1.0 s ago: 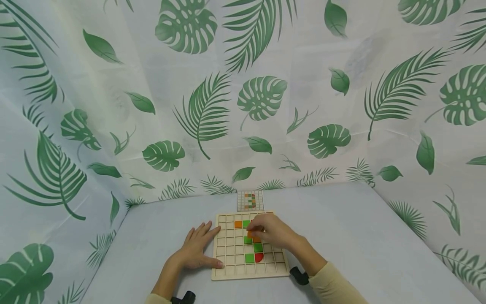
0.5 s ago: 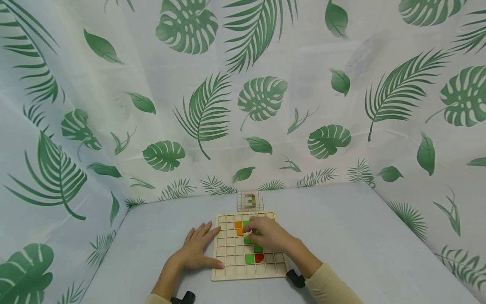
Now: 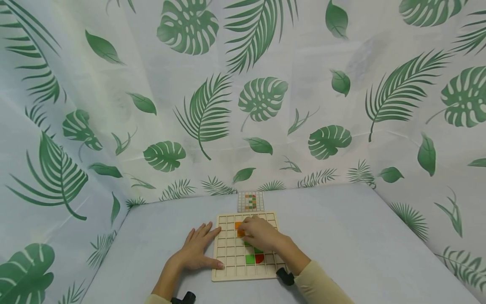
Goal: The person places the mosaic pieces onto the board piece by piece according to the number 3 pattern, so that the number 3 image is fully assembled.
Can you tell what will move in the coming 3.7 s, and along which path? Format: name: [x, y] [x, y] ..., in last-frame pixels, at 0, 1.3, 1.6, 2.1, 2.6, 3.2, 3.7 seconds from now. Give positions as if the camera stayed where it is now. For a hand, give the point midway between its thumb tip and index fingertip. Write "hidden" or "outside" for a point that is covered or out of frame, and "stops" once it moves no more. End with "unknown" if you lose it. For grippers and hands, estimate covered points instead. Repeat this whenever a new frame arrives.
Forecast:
orange square mosaic tile: [241, 232] [241, 232] [243, 231] [239, 241] [239, 252] [240, 259] [240, 260]
right hand: [248, 235] [247, 233] [247, 234] [245, 239] [245, 249] [245, 255] [246, 258]

